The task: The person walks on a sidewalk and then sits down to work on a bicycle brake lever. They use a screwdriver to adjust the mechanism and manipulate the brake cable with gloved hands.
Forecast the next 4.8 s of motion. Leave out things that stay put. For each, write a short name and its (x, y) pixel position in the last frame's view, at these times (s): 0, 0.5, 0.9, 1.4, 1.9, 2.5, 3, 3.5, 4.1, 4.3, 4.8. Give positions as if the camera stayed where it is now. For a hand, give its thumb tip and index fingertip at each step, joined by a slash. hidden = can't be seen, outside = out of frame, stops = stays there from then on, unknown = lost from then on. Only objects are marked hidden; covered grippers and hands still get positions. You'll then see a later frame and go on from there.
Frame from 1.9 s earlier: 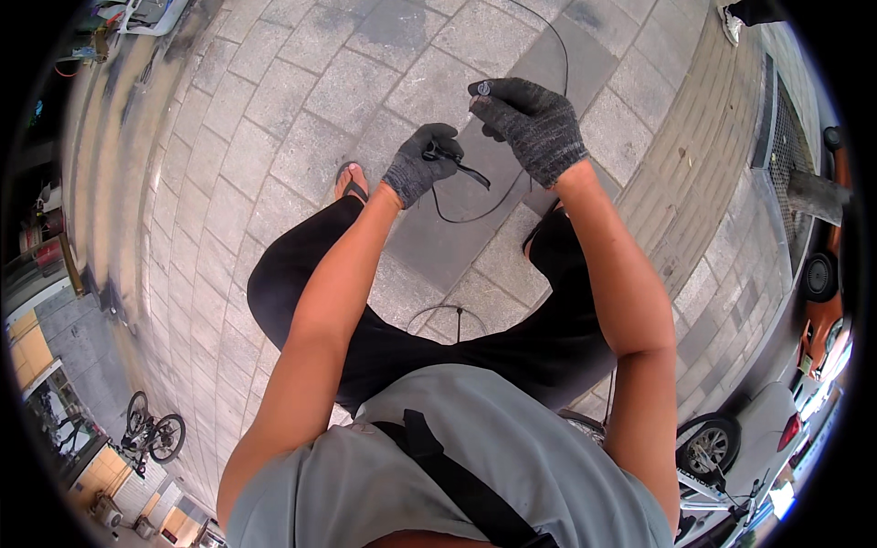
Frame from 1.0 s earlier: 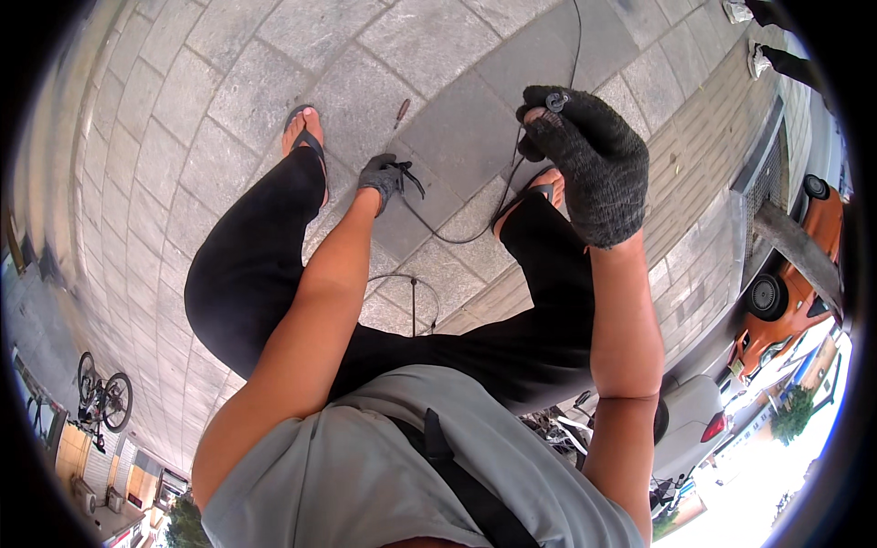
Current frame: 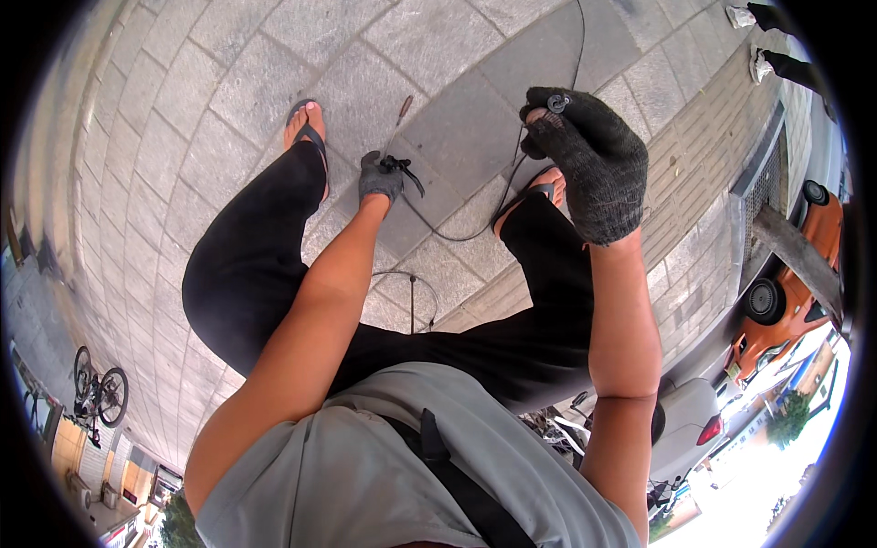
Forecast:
small round metal part: (556, 103) (467, 130) (457, 156) (451, 154) (448, 159) hidden hidden hidden hidden hidden hidden
left hand: (395, 166)/(388, 158) (410, 178)/(404, 171) (411, 180)/(397, 165) (417, 182)/(401, 164) (409, 182)/(397, 169) (404, 182)/(389, 168) (405, 184)/(388, 170) (404, 187)/(390, 173) (398, 185)/(384, 170) (391, 183)/(382, 165) (391, 184)/(380, 171)
right hand: (541, 120)/(535, 100) (459, 138)/(460, 130) (452, 162)/(455, 159) (447, 160)/(450, 156) (446, 165)/(448, 162) (448, 163)/(453, 162) (452, 161)/(459, 164) (428, 157)/(435, 156) (422, 150)/(427, 150) (420, 150)/(425, 149) (426, 154)/(426, 148)

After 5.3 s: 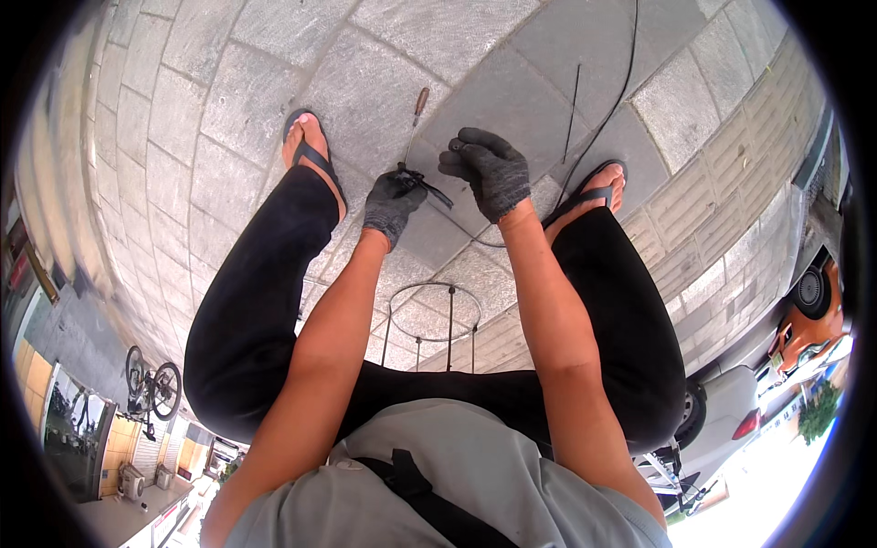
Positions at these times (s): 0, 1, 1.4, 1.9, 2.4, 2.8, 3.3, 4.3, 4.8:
black bicycle brake lever with cable: (414, 181) (417, 184) (418, 182) (417, 184) (435, 222) (434, 230) (438, 235) (455, 252) (489, 291)
left hand: (422, 190)/(409, 175) (426, 196)/(410, 172) (427, 195)/(413, 172) (425, 200)/(411, 167) (444, 231)/(441, 206) (450, 244)/(443, 218) (454, 254)/(449, 226) (464, 273)/(459, 240) (502, 307)/(497, 268)
right hand: (467, 147)/(462, 135) (473, 156)/(468, 145) (460, 168)/(455, 160) (445, 184)/(439, 166) (467, 232)/(459, 211) (466, 234)/(460, 216) (469, 240)/(459, 224) (497, 263)/(461, 251) (541, 315)/(519, 296)

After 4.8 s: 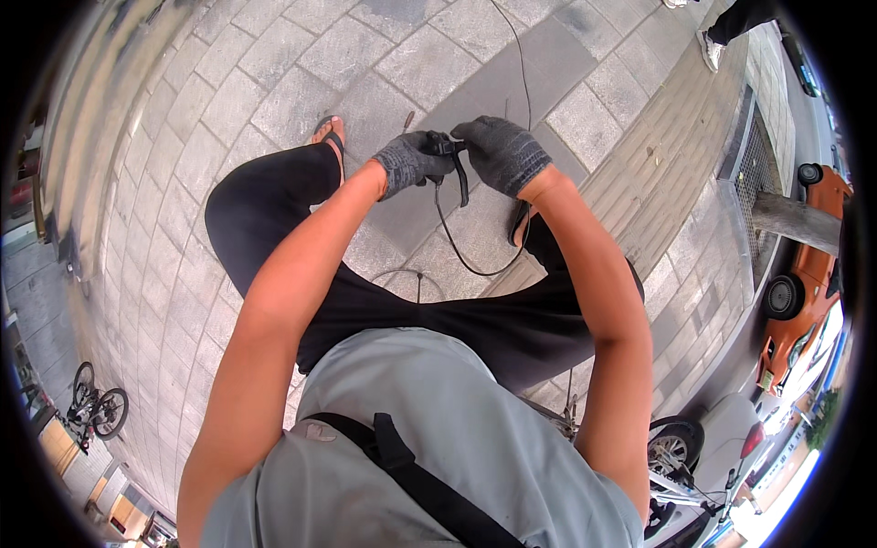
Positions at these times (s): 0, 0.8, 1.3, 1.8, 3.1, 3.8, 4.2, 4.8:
black bicycle brake lever with cable: (445, 147) (448, 123) (452, 121) (449, 125) (445, 121) stops
left hand: (455, 166)/(451, 158) (458, 147)/(457, 118) (461, 143)/(463, 113) (455, 145)/(458, 116) (450, 141)/(453, 113) stops
right hand: (475, 145)/(460, 132) (487, 126)/(480, 117) (491, 129)/(488, 114) (488, 134)/(486, 116) (485, 122)/(474, 128) (478, 121)/(471, 128) (479, 115)/(468, 123) (472, 122)/(464, 133)

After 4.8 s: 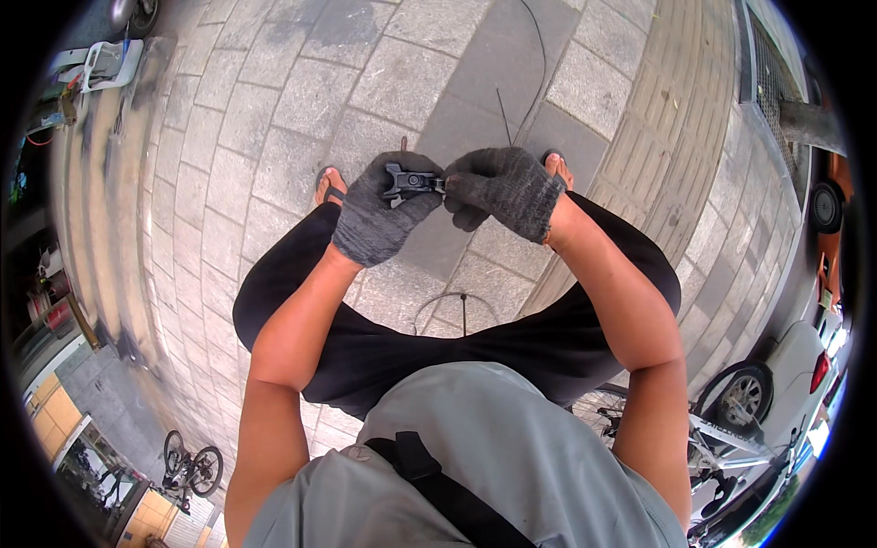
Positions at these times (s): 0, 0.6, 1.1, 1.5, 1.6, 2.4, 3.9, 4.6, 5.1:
black bicycle brake lever with cable: (415, 182) (422, 189) (418, 185) (418, 183) (418, 182) (420, 182) (429, 194) (418, 178) (418, 178)
right hand: (450, 181)/(449, 187) (458, 184)/(455, 190) (453, 183)/(451, 187) (456, 181)/(452, 186) (456, 181)/(452, 186) (463, 164)/(462, 169) (467, 170)/(466, 168) (468, 169)/(470, 175) (472, 169)/(474, 167)

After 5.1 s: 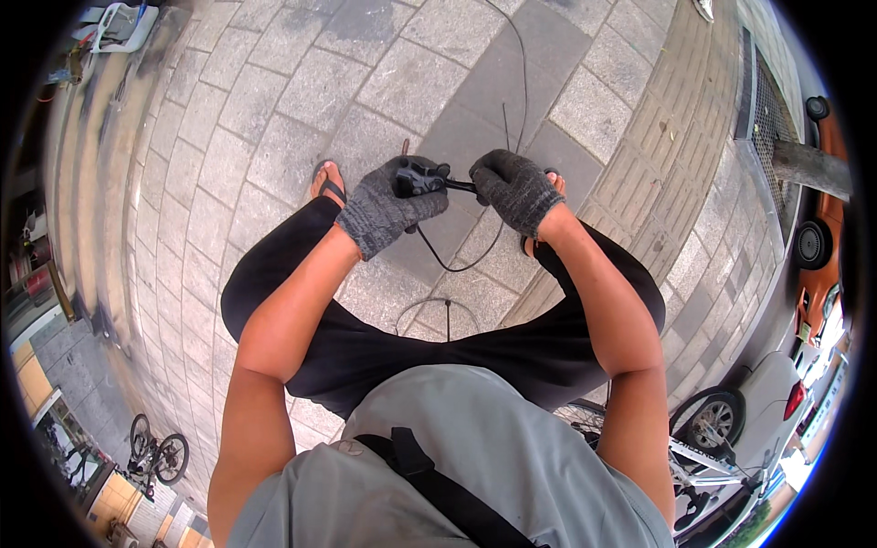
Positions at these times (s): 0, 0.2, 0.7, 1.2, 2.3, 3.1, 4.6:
black bicycle brake lever with cable: (426, 179) (424, 182) (432, 193) (429, 195) (421, 191) (407, 183) (423, 197)
left hand: (444, 204)/(437, 177) (441, 206)/(435, 170) (442, 210)/(439, 180) (443, 214)/(439, 183) (436, 217)/(432, 183) (422, 194)/(420, 174) (437, 219)/(431, 186)
right hand: (480, 177)/(480, 175) (482, 175)/(482, 167) (490, 178)/(495, 171) (495, 177)/(498, 168) (470, 153)/(466, 142) (481, 149)/(483, 142) (475, 160)/(468, 159)

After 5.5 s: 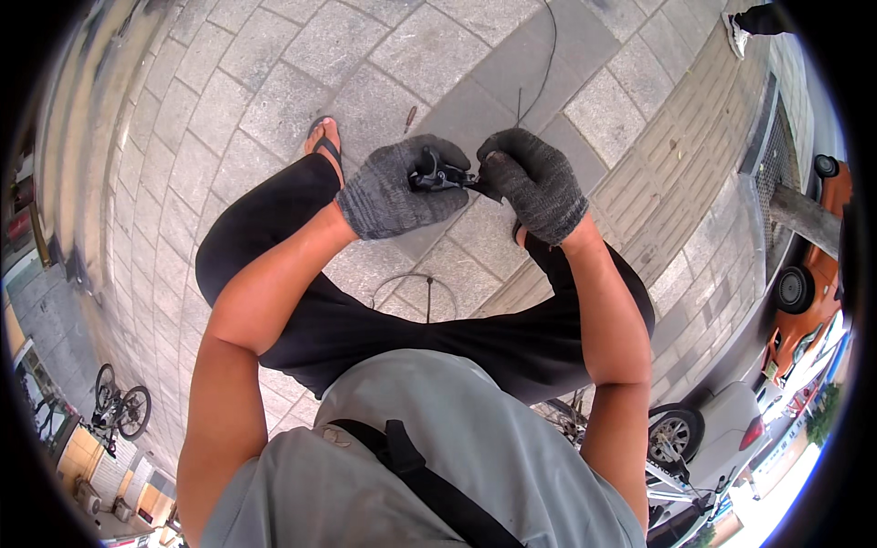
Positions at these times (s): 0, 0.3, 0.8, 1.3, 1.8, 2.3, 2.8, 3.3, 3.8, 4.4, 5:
right hand: (493, 161)/(487, 158) (494, 175)/(490, 171) (490, 181)/(488, 182) (487, 183)/(483, 189) (485, 179)/(480, 182) (490, 174)/(485, 180) (489, 171)/(483, 179) (484, 174)/(479, 177) (480, 173)/(478, 178) (482, 173)/(476, 178) (519, 135)/(506, 137)

